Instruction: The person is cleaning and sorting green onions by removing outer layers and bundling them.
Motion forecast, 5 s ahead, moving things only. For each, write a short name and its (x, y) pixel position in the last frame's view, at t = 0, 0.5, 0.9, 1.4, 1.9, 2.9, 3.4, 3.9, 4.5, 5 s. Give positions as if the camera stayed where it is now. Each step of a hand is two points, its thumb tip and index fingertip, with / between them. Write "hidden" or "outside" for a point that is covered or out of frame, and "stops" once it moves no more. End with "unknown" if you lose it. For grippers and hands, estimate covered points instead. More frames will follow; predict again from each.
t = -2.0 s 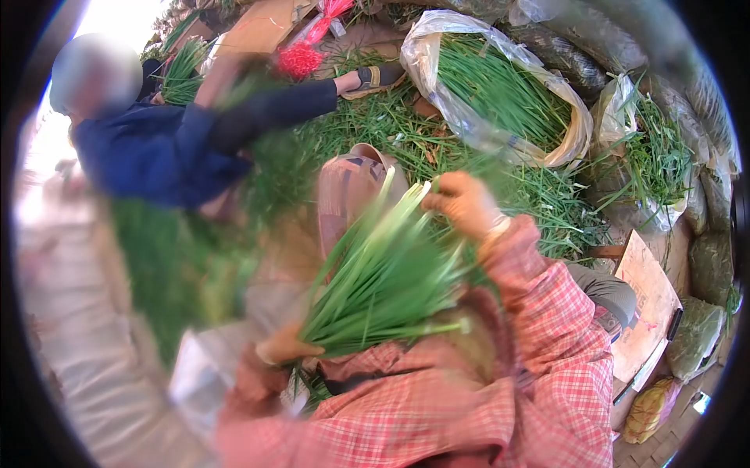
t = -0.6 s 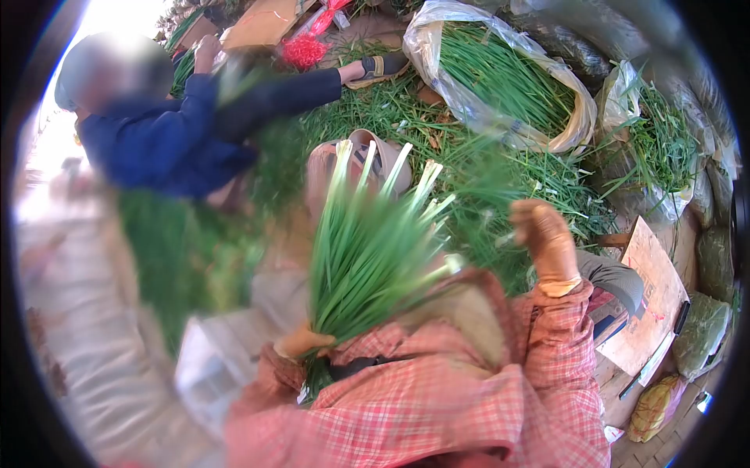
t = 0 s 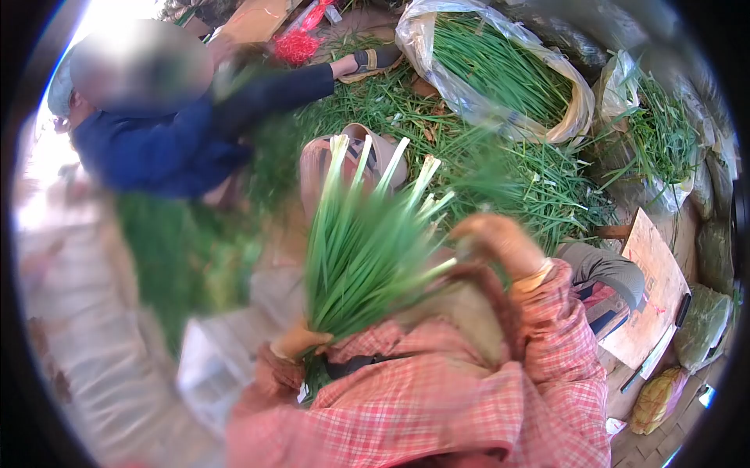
bunch of peeled green onions: (363, 254) (367, 254) (383, 231) (396, 234) (503, 233) (698, 232) (657, 262) (611, 259) (571, 257) (563, 261)
left hand: (332, 339)/(336, 323) (330, 340)/(333, 325) (394, 253)/(393, 231) (393, 212)/(391, 186) unknown
right hand: (471, 225)/(462, 234) (444, 243)/(436, 236) (460, 260)/(457, 234) (564, 190)/(573, 183) unknown

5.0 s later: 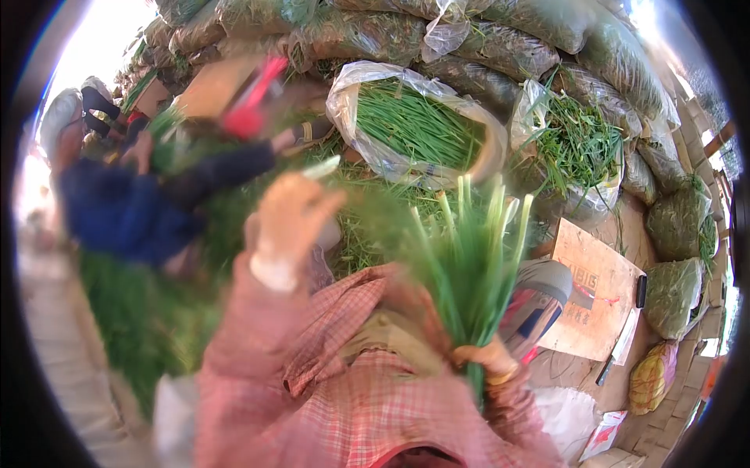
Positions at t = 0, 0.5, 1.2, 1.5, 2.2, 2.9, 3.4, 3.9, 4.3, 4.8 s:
bunch of peeled green onions: (471, 278) (465, 270) (460, 290) (443, 293) (439, 270) (424, 280) (426, 249) (425, 258) (422, 276) (437, 295)
left hand: (348, 209)/(345, 191) (456, 389)/(475, 380) (404, 291)/(420, 269) (387, 267)/(403, 253) (383, 243)/(353, 197) (315, 209)/(313, 201) (408, 225)/(429, 210) (414, 208)/(445, 194) (405, 209)/(434, 206) (428, 213)/(443, 203)
right hand: (456, 354)/(453, 333) (454, 338)/(452, 322) (448, 380)/(444, 355) (443, 389)/(435, 346) (435, 353)/(436, 321) (433, 351)/(443, 319) (423, 331)/(456, 288) (492, 249)/(497, 211) (369, 182)/(359, 178) (430, 258)/(440, 253)

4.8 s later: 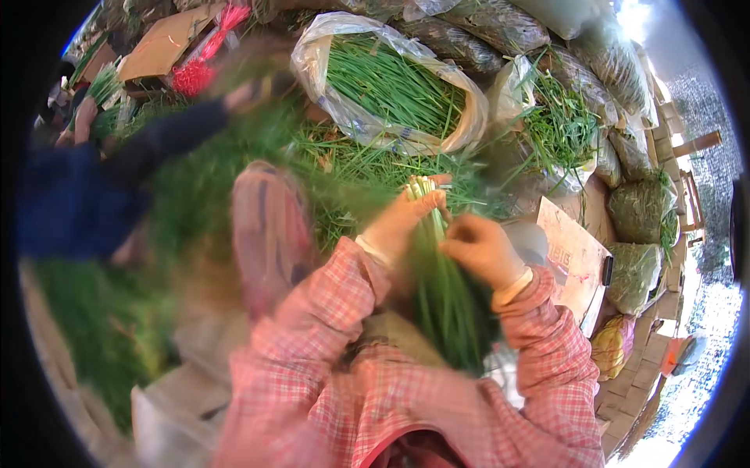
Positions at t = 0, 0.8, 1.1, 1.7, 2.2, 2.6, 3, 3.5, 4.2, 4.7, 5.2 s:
bunch of peeled green onions: (448, 287) (449, 278) (446, 281) (439, 280) (440, 282) (460, 302) (428, 164) (329, 86) (328, 188) (541, 295) (611, 334)
left hand: (442, 194)/(451, 181) (452, 215)/(458, 190) (441, 216)/(450, 188) (425, 210)/(434, 193) (426, 204)/(430, 195) (430, 205)/(444, 202) (276, 151)/(295, 152) (180, 164)/(191, 159) (101, 56)/(91, 60) (645, 349)/(664, 331) (588, 335)/(604, 323)
right hand: (441, 246)/(448, 238) (463, 236)/(464, 233) (468, 228)/(470, 228) (459, 215)/(467, 205) (482, 145)/(477, 158) (390, 210)/(389, 211) (625, 167)/(604, 142) (578, 274)/(556, 260) (550, 316)/(575, 295) (573, 307)/(599, 250) (585, 337)/(600, 310)

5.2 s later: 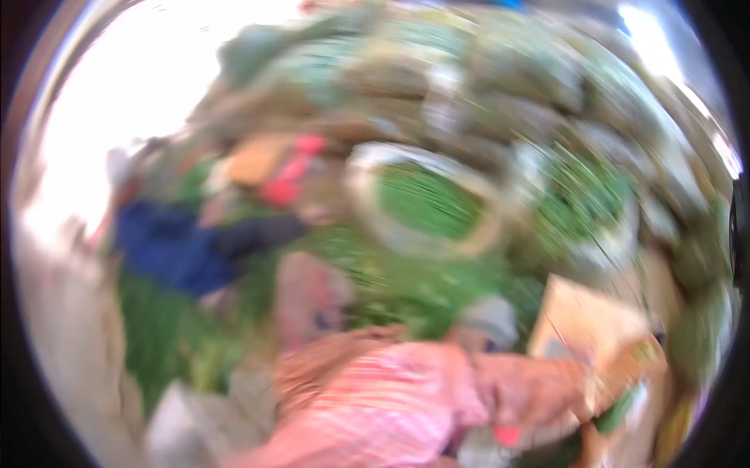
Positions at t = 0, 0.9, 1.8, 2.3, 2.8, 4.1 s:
bunch of peeled green onions: (615, 409) (611, 341) hidden hidden hidden hidden
left hand: (587, 415)/(611, 398) (490, 294)/(495, 267) (431, 259)/(429, 257) unknown
right hand: (569, 415)/(596, 383) (597, 361)/(631, 341) (491, 220)/(493, 216) unknown

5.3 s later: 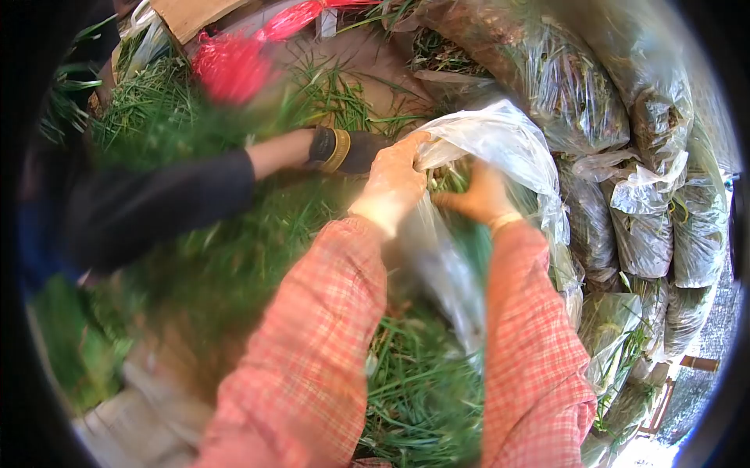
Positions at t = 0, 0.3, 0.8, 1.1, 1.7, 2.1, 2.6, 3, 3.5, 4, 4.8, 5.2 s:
bunch of unpeeled green onions: hidden (486, 226) (471, 224) (516, 247) (557, 276) (560, 306) (562, 344) (641, 416) outside outside hidden hidden
left hand: (419, 169)/(426, 138) (414, 171)/(422, 143) (407, 170)/(418, 147) (417, 179)/(420, 144) (541, 316)/(550, 227) (564, 357)/(600, 298) (506, 277)/(539, 260) (526, 328)/(533, 297) outside outside outside unknown
right hand: (440, 195)/(468, 150) (432, 210)/(460, 166) (437, 199)/(448, 176) (525, 229)/(531, 201) (560, 321)/(600, 242) (561, 346)/(608, 290) (591, 359)/(608, 347) unknown

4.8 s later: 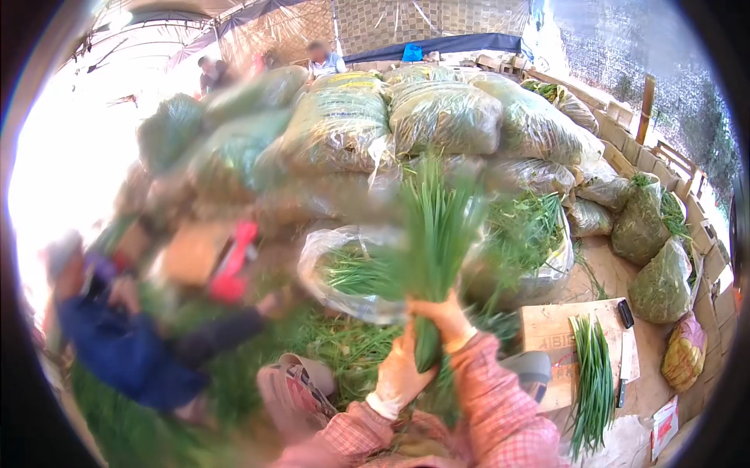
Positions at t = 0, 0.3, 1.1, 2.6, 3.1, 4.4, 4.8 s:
bunch of unpeeled green onions: (434, 257) (421, 291) (408, 327) (305, 408) (301, 401) (266, 406) (295, 423)
left hand: (437, 370)/(408, 322) (352, 332)/(348, 288) (399, 278)/(401, 311) (188, 377)/(210, 390) (200, 352)/(210, 354) (177, 391)/(192, 395) (192, 409)/(195, 401)
right hand: (411, 305)/(417, 284) (411, 336)/(407, 315) (423, 369)/(407, 330) (405, 389)/(406, 389) (326, 377)/(296, 365) (341, 399)/(334, 389) (448, 359)/(444, 356)

